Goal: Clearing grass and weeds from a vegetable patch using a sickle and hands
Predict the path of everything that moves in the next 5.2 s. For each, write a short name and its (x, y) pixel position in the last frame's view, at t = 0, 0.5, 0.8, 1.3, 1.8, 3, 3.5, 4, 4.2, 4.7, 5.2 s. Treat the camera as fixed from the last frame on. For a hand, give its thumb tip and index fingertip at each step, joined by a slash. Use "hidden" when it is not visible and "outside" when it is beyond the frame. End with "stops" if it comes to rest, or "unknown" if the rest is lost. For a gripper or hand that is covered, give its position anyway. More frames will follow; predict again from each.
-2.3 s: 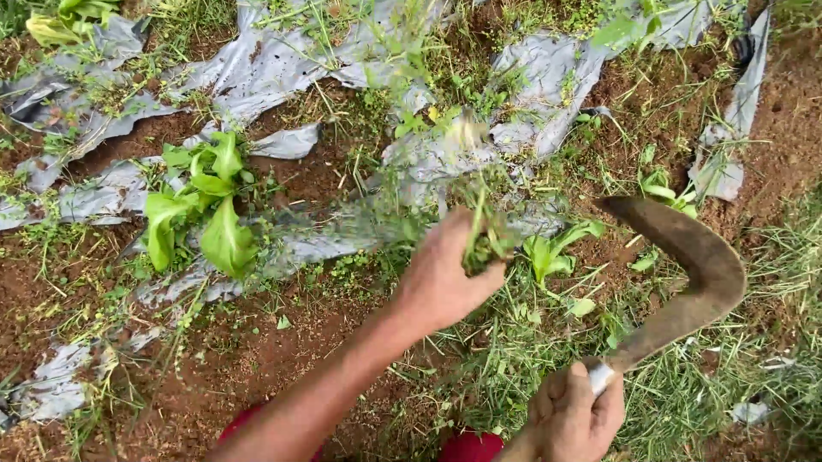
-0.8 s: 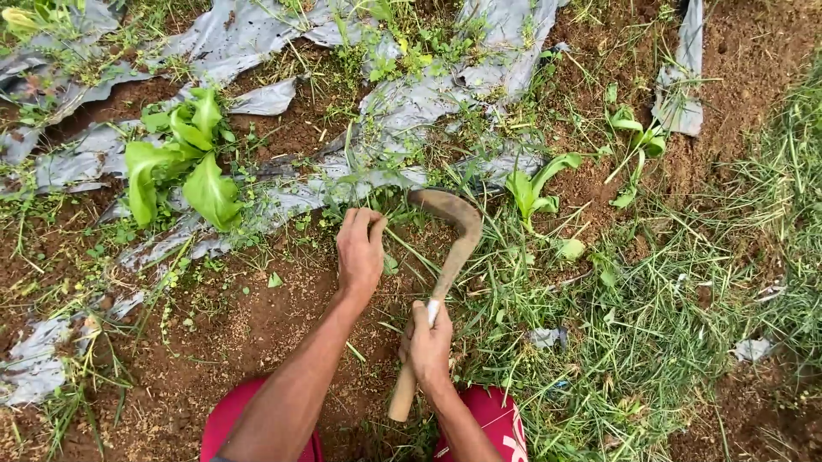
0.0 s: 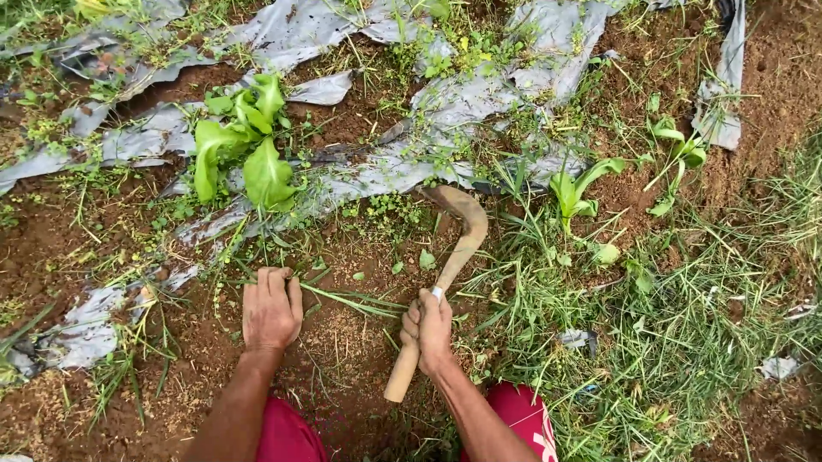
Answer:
sickle with wooden handle: (447, 275) (437, 273) (428, 270) (416, 298) (470, 292) (402, 297) (516, 354) (635, 384) (650, 366) (571, 354) (541, 347)
long green grass stalk: (344, 299) (329, 302) (329, 296) (324, 301) (329, 301) (314, 313) (378, 262) hidden hidden hidden hidden
left hand: (293, 277)/(288, 273) (294, 274)/(290, 269) (296, 275)/(291, 270) (296, 275)/(290, 269) (294, 272)/(289, 266) (297, 276)/(293, 269) (442, 330)/(412, 284) (559, 378)/(551, 330) (478, 326)/(475, 302) (500, 386)/(512, 365) (379, 325)/(371, 339)
right hand: (420, 292)/(417, 306) (408, 293)/(410, 309) (400, 294)/(401, 310) (405, 311)/(406, 328) (437, 308)/(433, 321) (388, 322)/(392, 342) (485, 382)/(491, 394) (572, 391)/(567, 417) (589, 379)/(589, 399) (533, 370)/(531, 384) (509, 369)/(511, 381)

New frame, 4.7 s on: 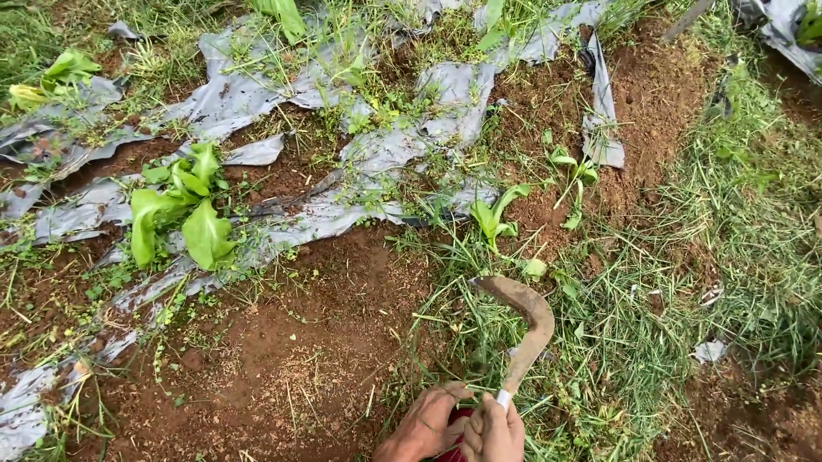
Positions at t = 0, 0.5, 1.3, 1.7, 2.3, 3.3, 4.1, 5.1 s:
sickle with wooden handle: (516, 372) (490, 371) (479, 278) (477, 296) (480, 222) (381, 135) (348, 156) (498, 245)
bunch of grass and broad-leaved weeds: hidden hidden (264, 121) (274, 128) (328, 64) (309, 99) (251, 98) (329, 103)
left hand: (460, 418)/(469, 395) (335, 377)/(329, 394) (327, 146)/(314, 150) (313, 140)/(314, 156) (341, 90)/(349, 75) (335, 132)/(328, 139) (264, 108)/(276, 117) (359, 134)/(355, 128)
right hand: (485, 395)/(485, 409) (464, 399)/(467, 410) (446, 295)/(447, 307) (443, 316)/(446, 324) (448, 234)/(443, 237) (367, 145)/(365, 153) (338, 164)/(341, 173) (467, 257)/(462, 269)

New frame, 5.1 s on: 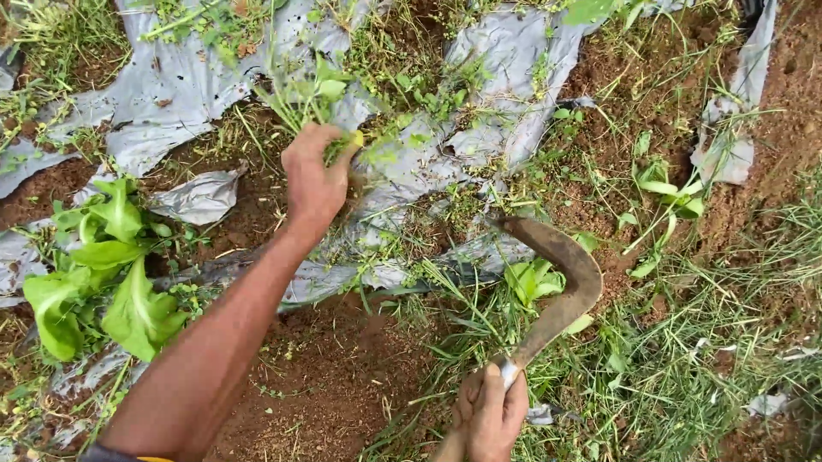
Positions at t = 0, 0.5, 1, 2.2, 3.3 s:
sickle with wooden handle: (537, 334) (498, 214) (434, 132) (455, 152) (500, 119)
bunch of grass and broad-leaved weeds: (311, 103) (233, 135) (271, 147) (269, 153) (262, 145)
left hand: (357, 150)/(352, 137) (289, 134)/(284, 141) (315, 146)/(315, 153) (319, 157)/(315, 157) (328, 163)/(322, 159)
right hand: (490, 368)/(481, 383) (464, 249)/(453, 262) (410, 140)/(405, 149) (419, 157)/(413, 169) (405, 51)/(420, 62)

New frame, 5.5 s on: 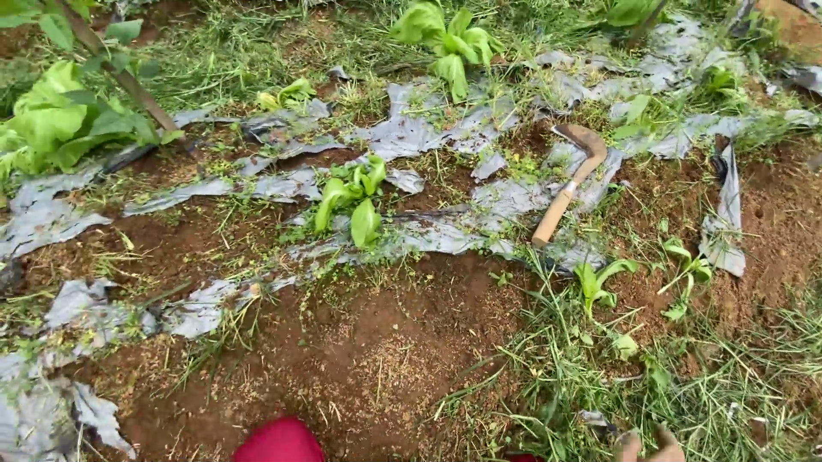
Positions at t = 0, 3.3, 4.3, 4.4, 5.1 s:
sickle with wooden handle: (574, 182) (615, 288) (622, 275) (652, 279) (614, 293)

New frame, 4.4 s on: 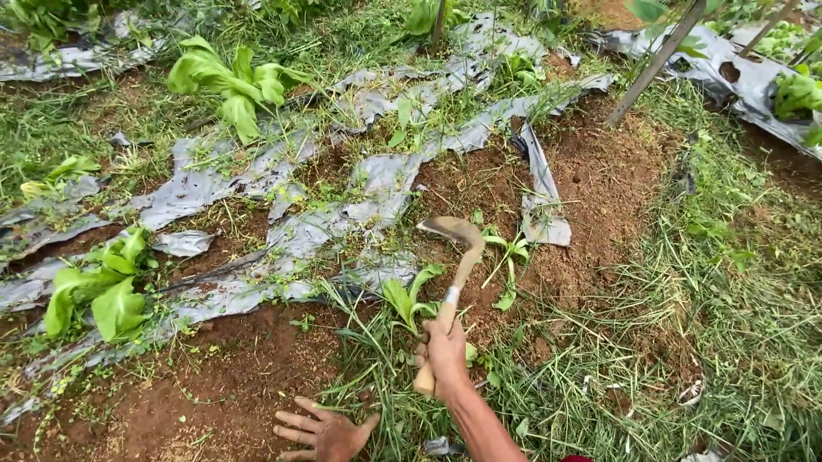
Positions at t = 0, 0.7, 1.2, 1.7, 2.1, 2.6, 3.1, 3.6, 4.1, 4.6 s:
sickle with wooden handle: (457, 285) (420, 311) (458, 285) (436, 283) (435, 297) (463, 284) stops
left hand: (379, 414)/(290, 402) (380, 419)/(294, 404) (383, 416)/(296, 403) (384, 417)/(296, 402) (385, 420)/(296, 405) (388, 421)/(298, 404) (390, 413)/(295, 398) (396, 411)/(296, 394) (390, 405)/(293, 396) (390, 419)/(300, 401)
right hand: (423, 321)/(425, 318) (424, 347)/(427, 341) (437, 332)/(440, 328) (420, 321)/(425, 321) (416, 334)/(417, 332) (414, 281)/(422, 283) (400, 242)/(401, 250) (390, 230)/(403, 227) (402, 233)/(405, 241) (386, 237)/(401, 227)

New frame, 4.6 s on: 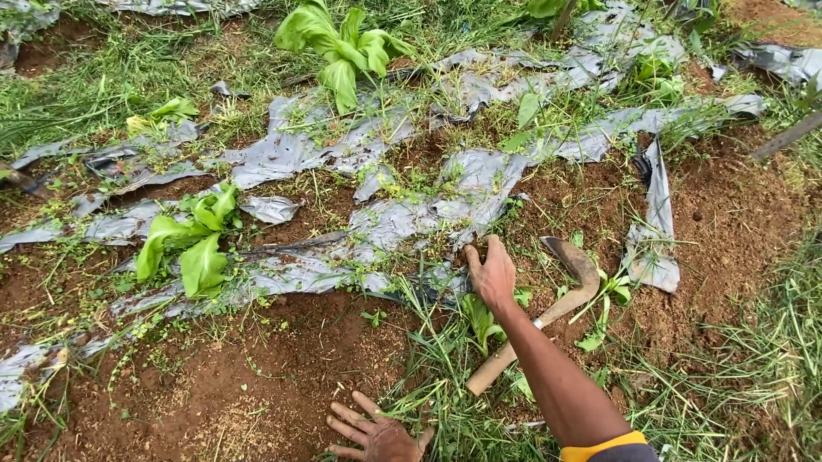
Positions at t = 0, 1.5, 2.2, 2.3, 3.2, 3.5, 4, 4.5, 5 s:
sickle with wooden handle: (548, 316) (564, 319) (475, 337) (477, 336) (534, 303) stops
small grass tuft with roots: hidden hidden hidden (433, 260) (426, 242) (452, 242) hidden hidden hidden
right hand: (470, 246)/(486, 238) (531, 351)/(531, 353) (456, 393)/(459, 376) (456, 388)/(458, 379) (431, 247)/(432, 245) (470, 231)/(464, 235) (395, 253)/(392, 255) (408, 247)/(412, 249) (361, 266)/(363, 265)

